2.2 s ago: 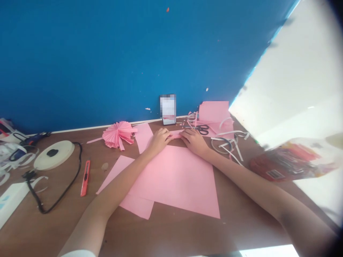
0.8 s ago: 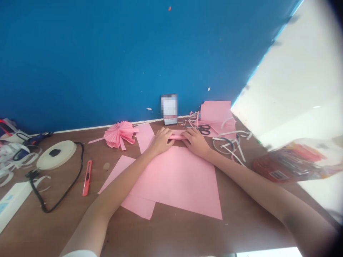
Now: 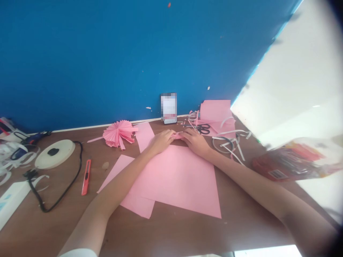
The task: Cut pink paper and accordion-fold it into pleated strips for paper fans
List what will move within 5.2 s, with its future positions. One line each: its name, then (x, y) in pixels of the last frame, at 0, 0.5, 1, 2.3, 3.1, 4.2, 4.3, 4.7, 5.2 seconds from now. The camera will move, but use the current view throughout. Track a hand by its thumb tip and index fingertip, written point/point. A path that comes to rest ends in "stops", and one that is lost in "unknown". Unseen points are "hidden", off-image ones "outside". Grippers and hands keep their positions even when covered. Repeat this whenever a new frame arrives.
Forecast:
left hand: (176, 137)/(176, 135) (177, 138)/(175, 136) (178, 139)/(175, 136) (177, 140)/(175, 139) (175, 140)/(174, 142) (176, 140)/(172, 143) (176, 140)/(173, 142) (176, 138)/(173, 141) (175, 138)/(173, 139)
right hand: (184, 138)/(178, 135) (183, 138)/(179, 134) (182, 137)/(180, 136) (184, 139)/(179, 140) stops

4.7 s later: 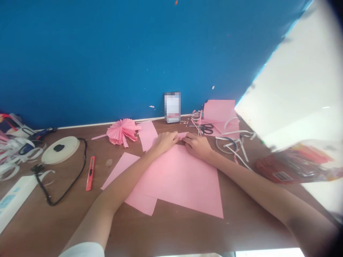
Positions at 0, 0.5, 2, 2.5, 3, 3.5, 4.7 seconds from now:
accordion-folded pink paper strip: (182, 136) (181, 135) (181, 135) (179, 136) (180, 138) (180, 135) (176, 127)
left hand: (179, 137)/(176, 140) (177, 137)/(176, 138) (178, 138)/(178, 137) (175, 136)/(177, 135) (172, 136)/(175, 134) (172, 137)/(173, 135) (176, 135)/(176, 133)
right hand: (188, 142)/(183, 142) (187, 142)/(183, 141) (187, 143)/(182, 143) (185, 140)/(182, 136) (185, 141)/(184, 139) (187, 139)/(184, 135) (182, 146)/(176, 133)

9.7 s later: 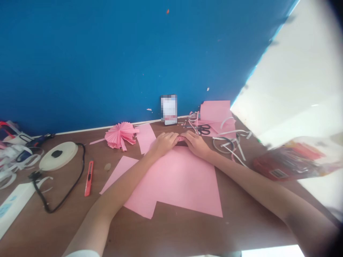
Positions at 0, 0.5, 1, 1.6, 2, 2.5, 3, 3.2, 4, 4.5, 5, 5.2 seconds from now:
right hand: (185, 138)/(179, 137) (185, 137)/(180, 136) (185, 138)/(181, 138) (184, 139)/(181, 141) (185, 139)/(179, 138) (184, 138)/(181, 136) (187, 136)/(182, 132) (189, 136)/(182, 132) (182, 140)/(183, 142) (183, 139)/(181, 139) stops

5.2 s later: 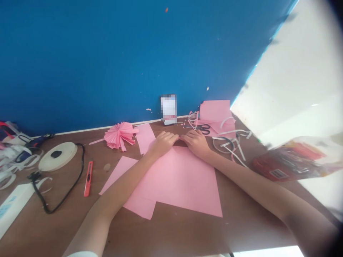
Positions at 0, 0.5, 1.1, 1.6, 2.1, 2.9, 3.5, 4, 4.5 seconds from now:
accordion-folded pink paper strip: (179, 138) (178, 135) (179, 132) (179, 133) (179, 135) (178, 135) (178, 134) (148, 136) (152, 133)
left hand: (177, 140)/(176, 138) (174, 138)/(175, 135) (169, 137)/(175, 133) (165, 137)/(174, 134) (174, 138)/(175, 136) (170, 136)/(176, 132) (169, 137)/(172, 135) (142, 128)/(150, 130) (137, 155)/(140, 149)
right hand: (183, 139)/(180, 139) (187, 137)/(181, 135) (196, 137)/(184, 129) (197, 135)/(188, 130) (194, 136)/(186, 133) (188, 137)/(183, 137) (187, 136)/(184, 132) (191, 135)/(186, 132) (191, 136)/(185, 135)

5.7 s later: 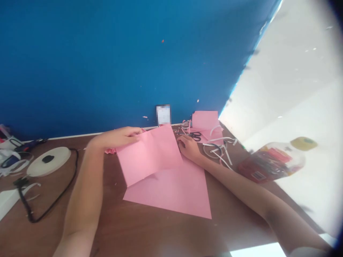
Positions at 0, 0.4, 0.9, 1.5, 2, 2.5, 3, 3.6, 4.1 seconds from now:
small pink paper sheet: (149, 155) (165, 152) (166, 155) (164, 151) (174, 129) (172, 138) (177, 137) (175, 140) (175, 140)
left hand: (143, 139)/(142, 139) (158, 142)/(159, 143) (165, 144)/(162, 146) (161, 140)/(159, 143) (164, 123)/(165, 123) (160, 140)/(163, 142) (175, 149)/(175, 141) (168, 148)/(173, 150) (169, 160)/(178, 146)
right hand: (182, 142)/(177, 142) (184, 138)/(179, 137) (180, 138)/(180, 138) (181, 137)/(180, 138) (193, 125)/(191, 122) (178, 151)/(174, 151) (186, 143)/(182, 141) (179, 152)/(180, 157) (177, 158)/(174, 155)

